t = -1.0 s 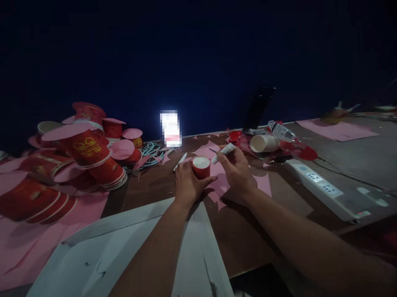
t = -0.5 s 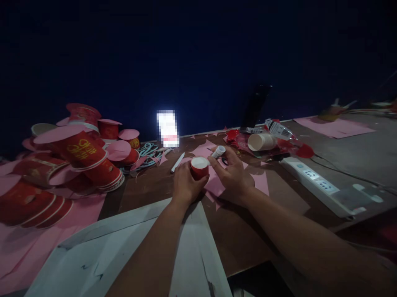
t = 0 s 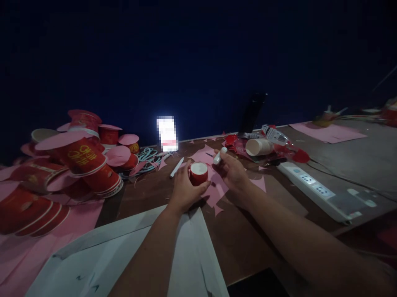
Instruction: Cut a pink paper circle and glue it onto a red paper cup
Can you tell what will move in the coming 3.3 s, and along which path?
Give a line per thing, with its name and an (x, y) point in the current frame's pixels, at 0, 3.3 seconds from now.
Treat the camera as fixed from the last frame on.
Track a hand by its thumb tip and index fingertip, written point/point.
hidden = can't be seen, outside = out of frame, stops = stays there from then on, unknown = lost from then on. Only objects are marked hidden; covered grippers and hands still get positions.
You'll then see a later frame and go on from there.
right hand: (221, 151)/(216, 151) (213, 162)/(217, 155)

